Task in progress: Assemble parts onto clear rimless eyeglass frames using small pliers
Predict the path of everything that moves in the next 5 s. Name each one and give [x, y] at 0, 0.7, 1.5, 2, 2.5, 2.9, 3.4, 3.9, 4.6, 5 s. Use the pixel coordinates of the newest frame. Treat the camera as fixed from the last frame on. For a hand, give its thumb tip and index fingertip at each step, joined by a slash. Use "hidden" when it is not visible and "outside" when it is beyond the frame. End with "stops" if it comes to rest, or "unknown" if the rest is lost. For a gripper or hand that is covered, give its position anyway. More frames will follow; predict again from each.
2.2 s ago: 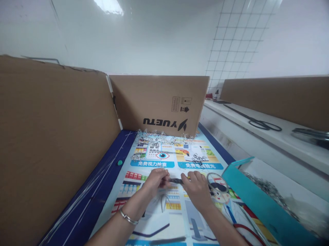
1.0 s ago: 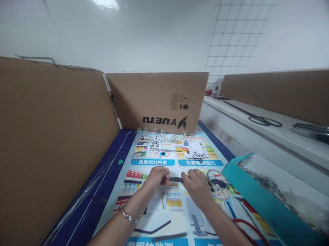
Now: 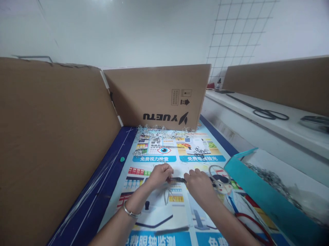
left hand: [172, 170]/[173, 175] [175, 171]/[174, 176] [176, 169]/[175, 175] [175, 170]/[176, 177] [170, 164]/[170, 170] [170, 167]/[170, 171] [171, 170]/[172, 171] [167, 171]/[170, 171] [171, 173]/[173, 173] [174, 170]/[174, 174]
right hand: [190, 180]/[188, 182] [191, 179]/[190, 181] [191, 180]/[189, 182] [194, 181]/[191, 183] [187, 176]/[188, 176] [186, 176]/[184, 172] [185, 176]/[182, 173] [186, 176]/[183, 174] [187, 178]/[187, 174] [188, 178]/[187, 175]

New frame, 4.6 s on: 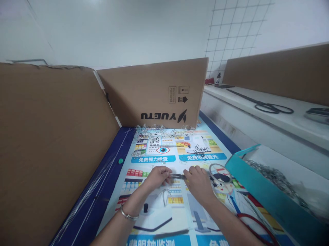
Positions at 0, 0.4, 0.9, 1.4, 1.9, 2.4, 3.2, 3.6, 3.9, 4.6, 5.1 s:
small pliers with yellow and black handles: [181, 176] [181, 177] [182, 176] [176, 184] [175, 184] [175, 183] [175, 184] [175, 184] [176, 185] [178, 185] [179, 185]
clear rimless eyeglass frame: [170, 176] [171, 177] [169, 176] [167, 182] [166, 183] [166, 183] [167, 183] [167, 184] [167, 183] [171, 181] [171, 181]
left hand: [170, 174]/[172, 174] [172, 171]/[173, 175] [171, 170]/[170, 175] [170, 171]/[171, 176] [170, 173]/[171, 176] [170, 173]/[171, 177] [170, 174]/[172, 178] [171, 174]/[172, 178] [171, 174]/[172, 177] [172, 174]/[173, 179] [172, 174]/[175, 180]
right hand: [186, 178]/[186, 175] [187, 178]/[186, 176] [186, 176]/[185, 171] [184, 179]/[178, 176] [183, 180]/[178, 176] [183, 179]/[178, 177] [183, 180]/[179, 177] [182, 180]/[179, 178] [183, 180]/[180, 179] [185, 182]/[184, 185] [189, 185]/[186, 187]

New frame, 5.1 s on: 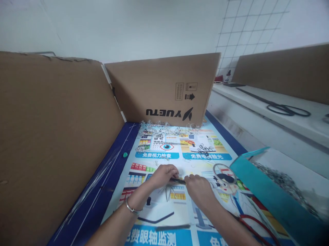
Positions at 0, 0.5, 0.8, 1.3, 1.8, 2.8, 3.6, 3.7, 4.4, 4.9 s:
small pliers with yellow and black handles: [182, 182] [181, 179] [183, 175] [186, 171] [186, 171] [185, 172] stops
clear rimless eyeglass frame: [174, 177] [171, 174] [162, 166] [170, 171] [169, 169] [168, 172] [168, 163] [168, 165] [167, 165] [166, 162]
left hand: [176, 171]/[179, 177] [172, 167]/[174, 171] [158, 166]/[159, 169] [173, 171]/[176, 173] [167, 187]/[166, 185] [165, 176]/[169, 180] [169, 167]/[165, 168] [167, 164]/[163, 166] [167, 159]/[165, 162] [162, 155]/[168, 158]
right hand: [192, 182]/[189, 184] [189, 180]/[187, 180] [188, 178]/[188, 178] [188, 173]/[187, 173] [189, 173]/[188, 174] stops

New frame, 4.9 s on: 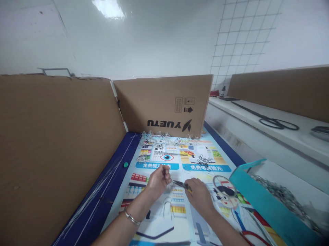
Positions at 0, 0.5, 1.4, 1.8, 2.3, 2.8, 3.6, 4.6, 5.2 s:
clear rimless eyeglass frame: [166, 173] [168, 175] [171, 185] [171, 185] [172, 185] [173, 186] stops
left hand: [163, 165]/[168, 168] [166, 167]/[167, 170] [173, 174]/[172, 176] [173, 175]/[173, 177] [174, 174]/[173, 178] [175, 174]/[175, 180] [174, 176]/[179, 184] [175, 176]/[175, 178] [177, 179]/[176, 181]
right hand: [189, 188]/[186, 187] [188, 184]/[188, 180] [187, 186]/[186, 179] [188, 184]/[187, 180] [190, 184]/[188, 184] [192, 188]/[189, 191] [187, 192]/[189, 195] [187, 186]/[183, 181] [186, 187]/[182, 181]

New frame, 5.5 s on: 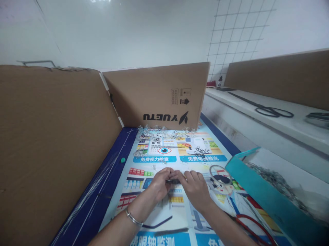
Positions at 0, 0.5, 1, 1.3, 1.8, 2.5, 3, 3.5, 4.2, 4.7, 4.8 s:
small pliers with yellow and black handles: [178, 182] [178, 182] [178, 181] [178, 182] [178, 181] [179, 182] [179, 183] [180, 181] [185, 172] stops
clear rimless eyeglass frame: [170, 180] [170, 181] [170, 181] [171, 181] [170, 181] [171, 180] [172, 181] [170, 177] [169, 171] [163, 170] [163, 170]
left hand: [173, 169]/[173, 173] [172, 169]/[173, 172] [174, 170]/[173, 173] [173, 170]/[173, 172] [173, 170]/[173, 173] [173, 168]/[177, 174] [175, 171]/[180, 176] [168, 164]/[173, 169] [170, 171]/[173, 172] [168, 194]/[167, 194] [167, 194]/[167, 194]
right hand: [183, 178]/[179, 173] [182, 178]/[179, 174] [183, 178]/[180, 175] [183, 178]/[180, 174] [183, 178]/[180, 176] [186, 181]/[183, 181] [186, 184]/[182, 184] [185, 182]/[184, 181] [187, 175]/[187, 175] stops

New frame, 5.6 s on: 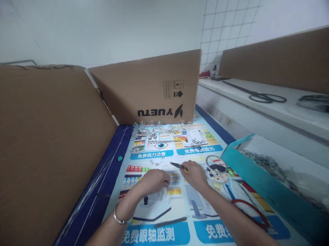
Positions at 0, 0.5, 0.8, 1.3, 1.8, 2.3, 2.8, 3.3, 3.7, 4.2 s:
small pliers with yellow and black handles: [180, 167] [180, 167] [180, 167] [180, 167] [179, 168] [176, 171] stops
thin metal eyeglass temple arm: [161, 193] [161, 193] [163, 192] [165, 183] [162, 187] stops
left hand: [165, 184]/[167, 187] [165, 184]/[167, 188] [167, 184]/[170, 189] [166, 167]/[165, 170] [163, 159]/[162, 163] [162, 158]/[163, 161] [164, 160]/[164, 161] [164, 160]/[165, 162] stops

